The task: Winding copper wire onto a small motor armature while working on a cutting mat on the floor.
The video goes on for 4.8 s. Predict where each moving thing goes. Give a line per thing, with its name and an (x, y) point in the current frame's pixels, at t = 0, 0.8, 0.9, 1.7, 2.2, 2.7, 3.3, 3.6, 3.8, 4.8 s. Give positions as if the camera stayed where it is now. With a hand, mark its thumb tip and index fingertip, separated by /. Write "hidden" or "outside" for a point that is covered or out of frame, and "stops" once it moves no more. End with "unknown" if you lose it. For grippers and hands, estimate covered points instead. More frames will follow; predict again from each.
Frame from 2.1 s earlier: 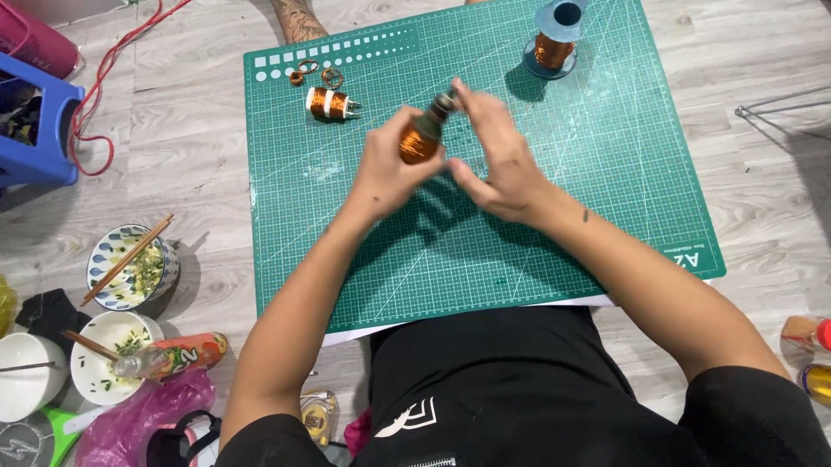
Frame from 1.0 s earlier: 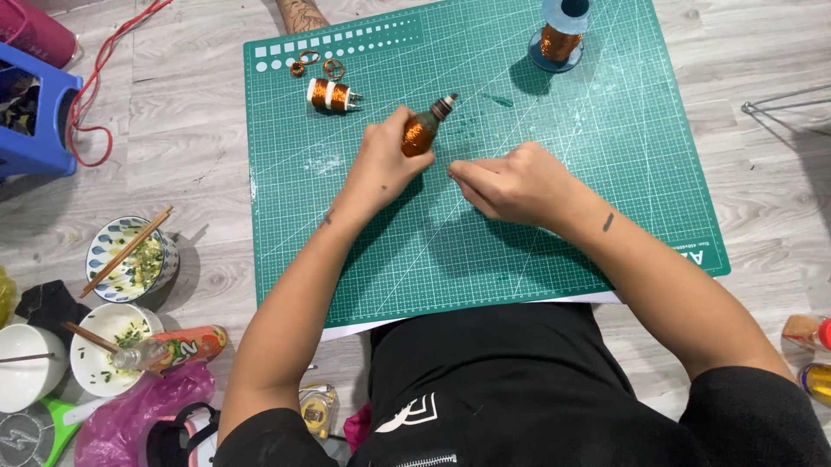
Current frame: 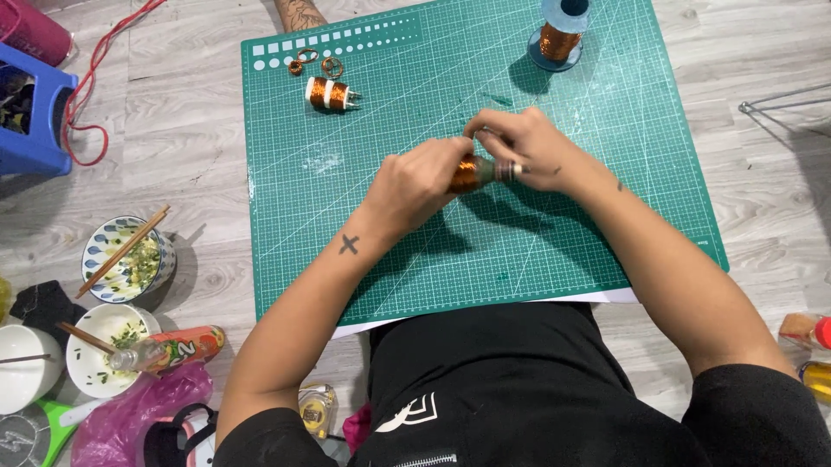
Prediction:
motor armature with copper winding: (465, 174) (456, 172) (466, 184) (451, 178) (444, 165) (436, 173) (439, 175) (421, 139) (413, 131) (360, 103)
blue spool of copper wire: (560, 35) (560, 35) (560, 35) (560, 35) (560, 35) (560, 35) (497, 150) (499, 138) (500, 133) (506, 102)
left hand: (474, 172)/(467, 146) (435, 182)/(443, 151) (449, 180)/(453, 160) (429, 181)/(441, 152) (449, 166)/(447, 144) (412, 176)/(422, 152) (450, 191)/(451, 154) (452, 148)/(438, 118) (440, 136)/(430, 111) (394, 105)/(382, 94)
right hand: (483, 129)/(467, 138) (475, 136)/(466, 141) (486, 126)/(477, 128) (473, 146)/(459, 148) (474, 169)/(465, 162) (461, 163)/(459, 169) (472, 145)/(470, 145) (467, 146)/(466, 137) (461, 153)/(464, 135) (479, 118)/(507, 25)

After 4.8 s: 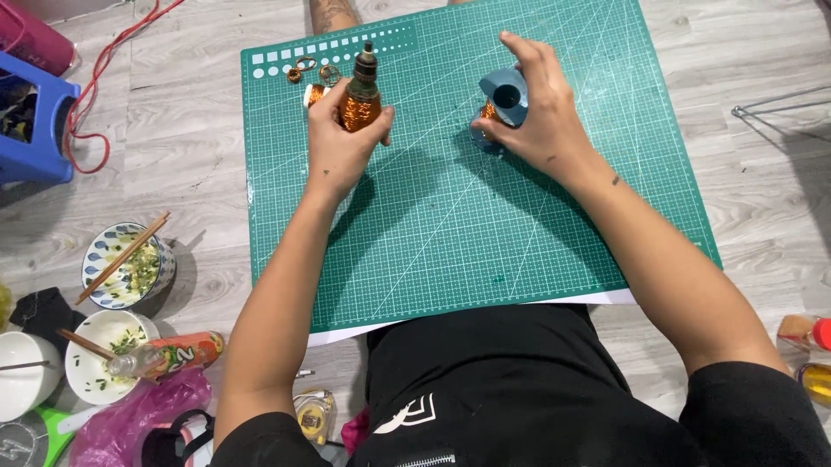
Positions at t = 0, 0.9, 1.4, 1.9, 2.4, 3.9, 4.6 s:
motor armature with copper winding: (360, 110) (274, 86) (230, 74) (390, 124) (396, 122) (480, 189) (461, 163)
blue spool of copper wire: (501, 109) (538, 100) (562, 98) stops
left hand: (392, 112)/(381, 101) (311, 79)/(297, 71) (266, 60)/(247, 52) (420, 123)/(410, 103) (425, 125)/(414, 119) (467, 192)/(467, 168) (450, 153)/(446, 142)
right hand: (476, 124)/(502, 34) (556, 98)/(536, 11) (573, 114)/(565, 16) (452, 160)/(456, 77) (452, 148)/(440, 147) (486, 119)/(480, 120) (474, 147)/(473, 155)

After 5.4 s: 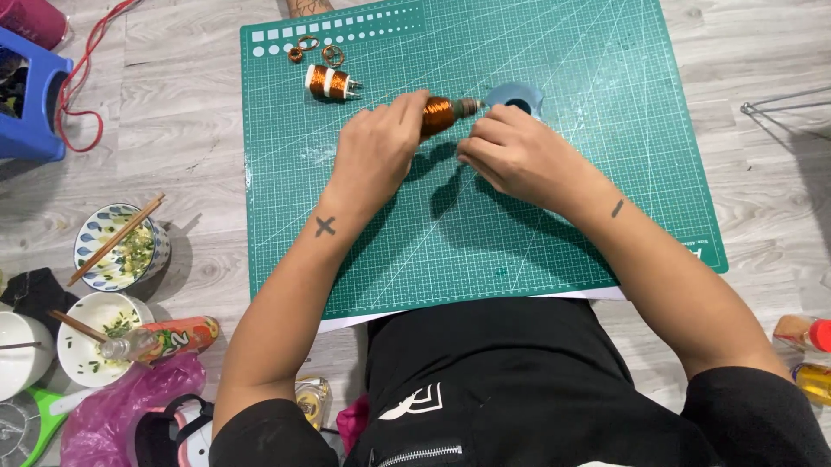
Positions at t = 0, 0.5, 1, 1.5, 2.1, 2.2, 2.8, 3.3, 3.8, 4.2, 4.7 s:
motor armature with copper winding: (435, 115) (453, 173) (452, 148) (439, 125) (438, 82) (437, 82) (456, 118) (454, 93) (460, 72) (452, 66) (444, 63)
green cutting mat: (474, 139) (474, 139) (474, 139) (474, 139) (474, 139) (474, 139) (474, 139) (474, 139) (474, 139) (492, 130) (490, 131)
left hand: (413, 122)/(417, 87) (437, 175)/(446, 153) (451, 175)/(469, 127) (452, 153)/(456, 102) (453, 91)/(440, 64) (455, 91)/(441, 64) (480, 142)/(469, 98) (475, 118)/(463, 74) (478, 91)/(463, 56) (469, 84)/(451, 44) (461, 74)/(454, 44)
right hand: (463, 154)/(468, 151) (473, 152)/(471, 147) (492, 147)/(482, 129) (500, 157)/(497, 150) (589, 359)/(593, 362) (586, 356)/(580, 351) (534, 406)/(532, 388) (543, 395)/(548, 371) (805, 201)/(764, 185) (712, 182)/(729, 120) (710, 174)/(736, 119)

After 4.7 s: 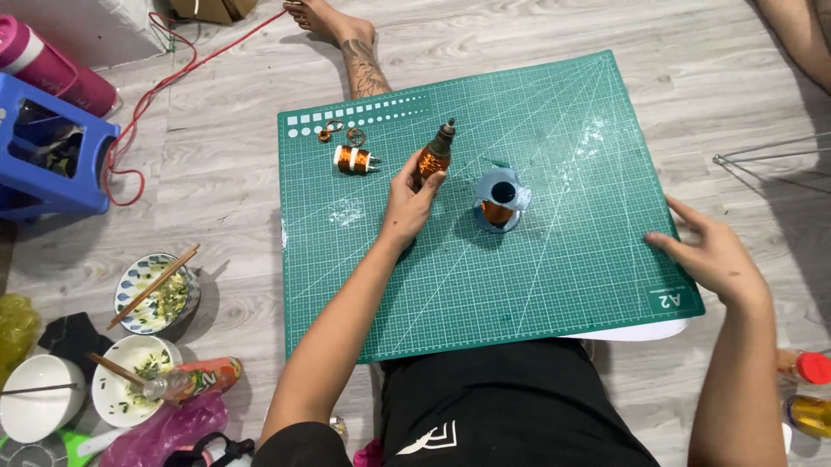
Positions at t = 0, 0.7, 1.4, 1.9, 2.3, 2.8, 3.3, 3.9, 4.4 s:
motor armature with copper winding: (432, 162) (417, 158) (374, 139) (349, 134) (345, 133) (283, 136) (261, 136) (227, 145) (244, 135)
blue spool of copper wire: (499, 202) (505, 192) (537, 194) (553, 162) (558, 131) (559, 127) (566, 127) (560, 127) (564, 111)
left hand: (445, 172)/(440, 146) (431, 164)/(419, 142) (389, 141)/(378, 125) (360, 130)/(356, 119) (361, 136)/(356, 124) (298, 134)/(297, 130) (271, 136)/(273, 132) (236, 142)/(239, 141) (255, 140)/(249, 129)
right hand: (650, 239)/(667, 195) (515, 205)/(522, 186) (548, 205)/(550, 151) (572, 179)/(606, 107) (535, 146)/(623, 72) (590, 147)/(623, 75) (555, 145)/(615, 70) (538, 141)/(609, 68) (541, 139)/(620, 72)

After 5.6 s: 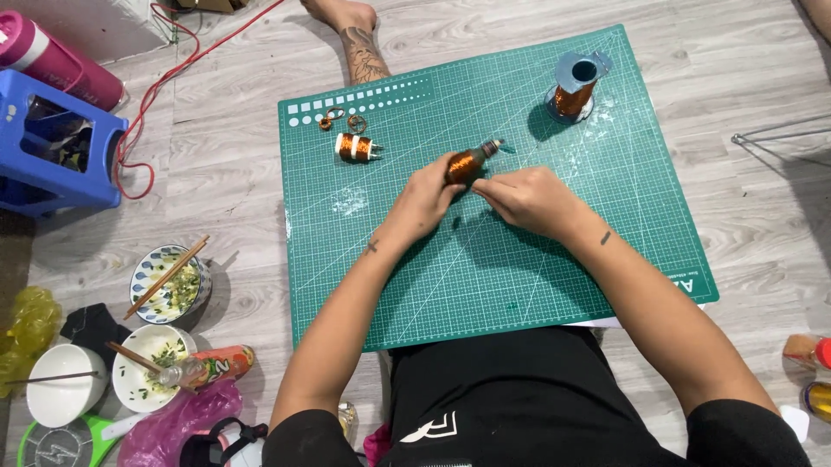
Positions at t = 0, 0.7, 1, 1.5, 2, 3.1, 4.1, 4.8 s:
motor armature with copper winding: (464, 166) (501, 199) (454, 151) (517, 214) (493, 185) (454, 149) (480, 173) (464, 159)
left hand: (459, 186)/(457, 153) (480, 195)/(489, 185) (446, 167)/(438, 162) (495, 206)/(502, 199) (476, 186)/(475, 183) (443, 156)/(442, 158) (476, 184)/(483, 147) (471, 182)/(458, 144)
right hand: (484, 185)/(473, 181) (508, 166)/(494, 161) (482, 200)/(477, 198) (519, 168)/(510, 168) (511, 176)/(501, 176) (487, 189)/(485, 188) (504, 170)/(501, 164) (473, 176)/(484, 166)

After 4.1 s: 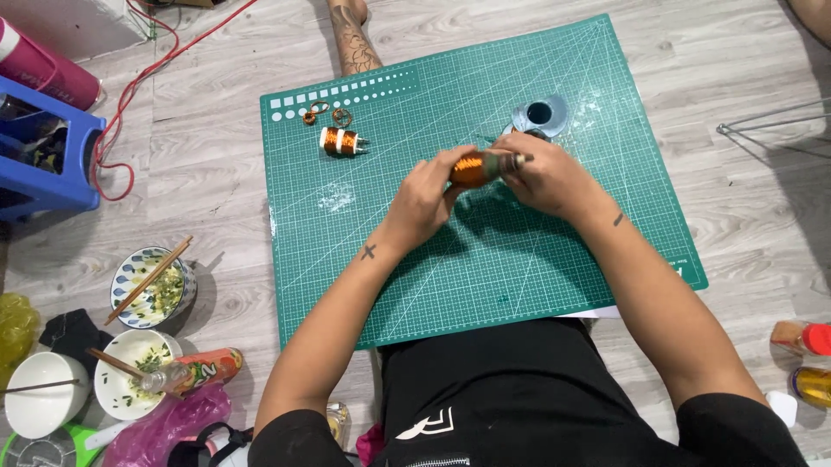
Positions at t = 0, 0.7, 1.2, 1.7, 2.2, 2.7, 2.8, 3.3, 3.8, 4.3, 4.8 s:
motor armature with copper winding: (470, 169) (454, 154) (455, 153) (453, 153) (451, 158) (445, 157) (444, 157) (443, 155) (459, 154) (461, 152) (448, 166)
left hand: (467, 180)/(473, 142) (462, 178)/(448, 140) (462, 162)/(455, 144) (462, 164)/(454, 139) (466, 167)/(458, 143) (471, 169)/(446, 133) (471, 165)/(446, 131) (466, 165)/(439, 131) (475, 170)/(451, 128) (439, 143)/(462, 130) (463, 180)/(452, 155)
right hand: (494, 165)/(491, 159) (464, 172)/(474, 161) (472, 168)/(476, 165) (475, 167)/(476, 163) (474, 166)/(471, 155) (460, 179)/(462, 144) (454, 182)/(461, 144) (447, 176)/(458, 141) (467, 158)/(471, 133) (473, 151)/(471, 131) (464, 163)/(458, 148)

